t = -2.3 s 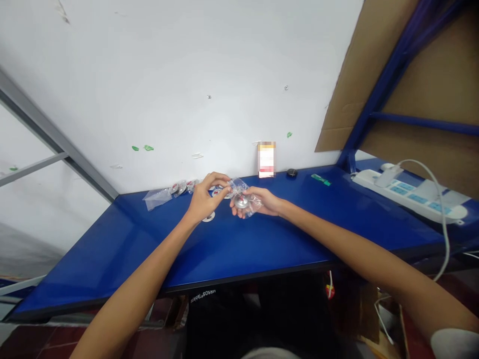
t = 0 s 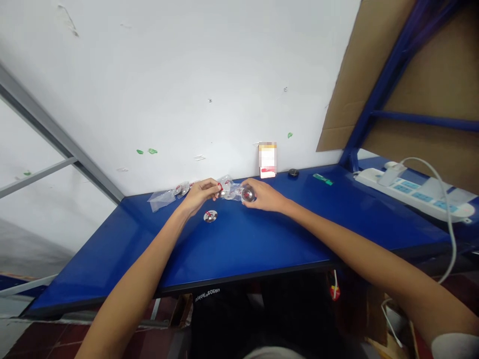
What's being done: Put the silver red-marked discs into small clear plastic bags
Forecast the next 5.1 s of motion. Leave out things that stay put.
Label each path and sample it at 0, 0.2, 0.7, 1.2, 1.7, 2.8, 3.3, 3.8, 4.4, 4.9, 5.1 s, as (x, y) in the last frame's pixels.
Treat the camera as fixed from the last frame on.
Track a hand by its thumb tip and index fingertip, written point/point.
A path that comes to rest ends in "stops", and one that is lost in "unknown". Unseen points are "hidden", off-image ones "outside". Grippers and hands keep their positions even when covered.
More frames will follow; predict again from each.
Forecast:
silver red-marked disc: (222, 189) (228, 191) (231, 195) (235, 200) (236, 196) (236, 193) (248, 189) (237, 198) (237, 201) stops
left hand: (222, 189)/(221, 190) (226, 192)/(225, 190) (229, 195)/(225, 190) (234, 196)/(225, 196) (232, 194)/(229, 192) (228, 192)/(234, 186) (222, 186)/(222, 181) (232, 191)/(232, 186) (230, 186)/(232, 185) (232, 192)/(236, 185) (236, 197)/(239, 191)
right hand: (244, 204)/(240, 188) (243, 205)/(238, 189) (243, 206)/(237, 191) (241, 209)/(233, 193) (242, 205)/(236, 190) (242, 204)/(237, 188) (241, 202)/(240, 183) (239, 188)/(241, 192) (239, 191)/(238, 189) stops

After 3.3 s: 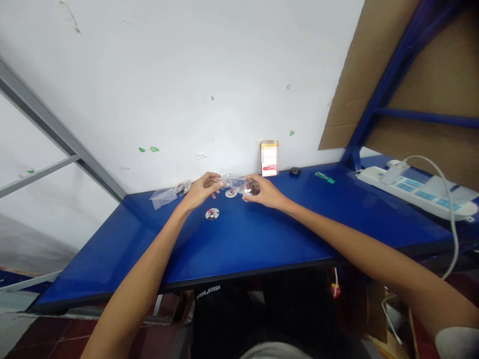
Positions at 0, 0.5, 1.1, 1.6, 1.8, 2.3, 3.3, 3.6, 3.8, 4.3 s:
small clear plastic bag: (241, 185) (238, 193) (238, 195) (239, 196) (240, 197) (239, 198) (239, 198) (239, 198) (239, 199) (241, 194)
silver red-marked disc: (249, 187) (239, 196) (238, 199) (240, 199) (240, 200) (238, 200) hidden hidden hidden hidden
left hand: (224, 184)/(224, 179) (233, 189)/(234, 183) (232, 184)/(233, 183) (234, 189)/(238, 183) (238, 195)/(241, 189) (237, 193)/(238, 195) (236, 195)/(235, 201) (235, 194)/(236, 198) (236, 195)/(236, 196) (240, 197)/(241, 196)
right hand: (243, 199)/(242, 181) (241, 186)/(243, 190) (241, 189)/(240, 187) (241, 189)/(238, 190) (241, 190)/(239, 191) (241, 194)/(239, 192) (244, 195)/(239, 194) (243, 205)/(238, 197) (245, 207)/(238, 201) (245, 192)/(241, 194)

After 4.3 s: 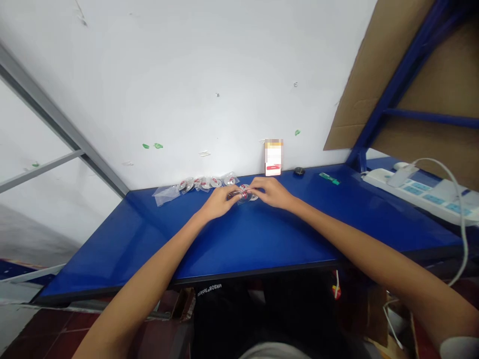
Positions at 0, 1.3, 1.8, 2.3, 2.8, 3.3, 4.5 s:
small clear plastic bag: (244, 192) (232, 176) stops
small clear plastic bag: hidden hidden hidden (168, 195) (167, 182) (245, 197) (244, 197)
left hand: (243, 196)/(244, 195) (234, 177)/(231, 175) (226, 176)/(224, 180) (176, 201)/(174, 191) (173, 172)/(176, 170) (247, 198)/(245, 189) (247, 196)/(243, 194)
right hand: (248, 191)/(244, 193) (258, 185)/(253, 184) (256, 189)/(251, 188) (252, 191)/(250, 189) (252, 189)/(250, 186) (246, 186)/(249, 187) (247, 201)/(238, 184)

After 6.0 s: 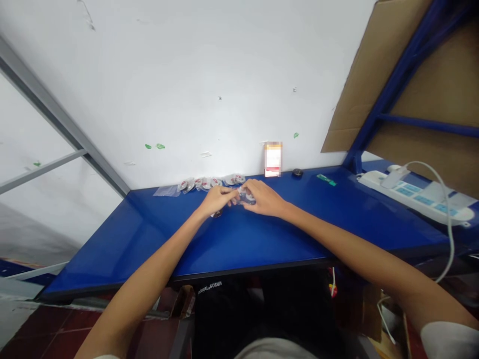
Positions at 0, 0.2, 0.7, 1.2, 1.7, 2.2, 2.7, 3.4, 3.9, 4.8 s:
small clear plastic bag: (245, 196) (245, 193) (247, 193) (246, 196) (242, 186) (254, 204) (256, 204) (248, 195) (250, 194) (248, 191)
silver red-marked disc: (216, 213) (216, 213) (218, 206) (241, 196) (246, 190) (257, 210) (260, 210) (250, 197) (253, 196) (255, 193)
left hand: (239, 192)/(237, 201) (223, 197)/(221, 199) (221, 206)/(217, 206) (242, 194)/(238, 195) (234, 181)/(235, 179) (247, 201)/(249, 199) (248, 206)/(254, 205) (243, 189)/(246, 192) (239, 189)/(244, 192) (231, 189)/(231, 189)
right hand: (244, 204)/(243, 194) (248, 200)/(247, 190) (250, 199)/(250, 189) (245, 204)/(245, 193) (243, 198)/(242, 198) (248, 197)/(245, 213) (248, 187)/(246, 217) (244, 210)/(244, 190) (250, 206)/(249, 194) (250, 203)/(247, 187)

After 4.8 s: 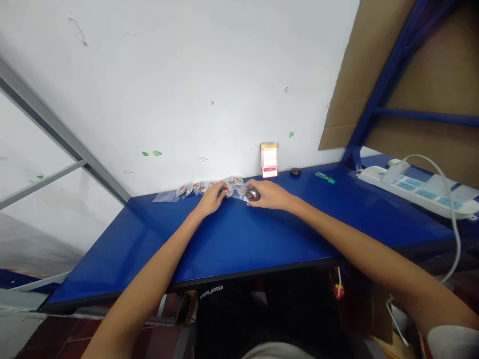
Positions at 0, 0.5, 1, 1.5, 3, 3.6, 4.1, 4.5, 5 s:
small clear plastic bag: (245, 192) (245, 192) (247, 194) (243, 198) (242, 198) (243, 191) (237, 193) (236, 196) (240, 197)
silver red-marked disc: (227, 190) (229, 190) (233, 195) (228, 199) (243, 198) (246, 193) (238, 195) (236, 198) (241, 199)
left hand: (229, 191)/(228, 192) (230, 190)/(228, 190) (232, 191)/(226, 191) (227, 195)/(222, 194) (239, 196)/(225, 193) (238, 191)/(235, 187) (232, 188)/(233, 186) (230, 188)/(233, 188) (233, 190)/(233, 183)
right hand: (248, 204)/(245, 188) (248, 203)/(244, 187) (249, 205)/(242, 190) (247, 209)/(238, 196) (243, 207)/(233, 191) (239, 204)/(241, 189) (241, 190)/(240, 190) stops

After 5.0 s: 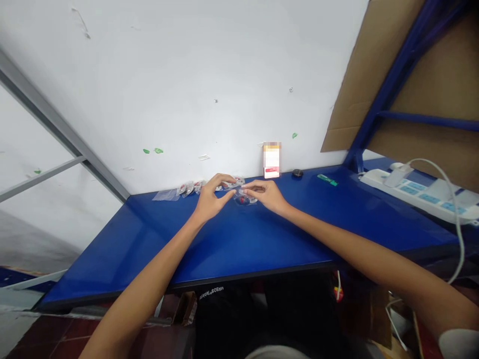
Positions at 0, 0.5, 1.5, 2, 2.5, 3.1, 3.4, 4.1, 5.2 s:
small clear plastic bag: (242, 197) (241, 202) (241, 197) (243, 196) (236, 196) (238, 204) (236, 204) (242, 202) (232, 182)
left hand: (235, 190)/(236, 183) (232, 189)/(236, 189) (235, 188)/(231, 182) (237, 192)/(241, 186) (233, 191)/(237, 192) (236, 206)/(236, 206) (237, 204)/(234, 205) (238, 198)/(241, 200) (204, 177)/(205, 178)
right hand: (243, 192)/(242, 189) (242, 195)/(238, 188) (245, 191)/(250, 182) (245, 191)/(249, 177) (242, 194)/(240, 184) (243, 206)/(240, 205) (243, 207)/(242, 206) (246, 195)/(240, 196) (257, 190)/(251, 191)

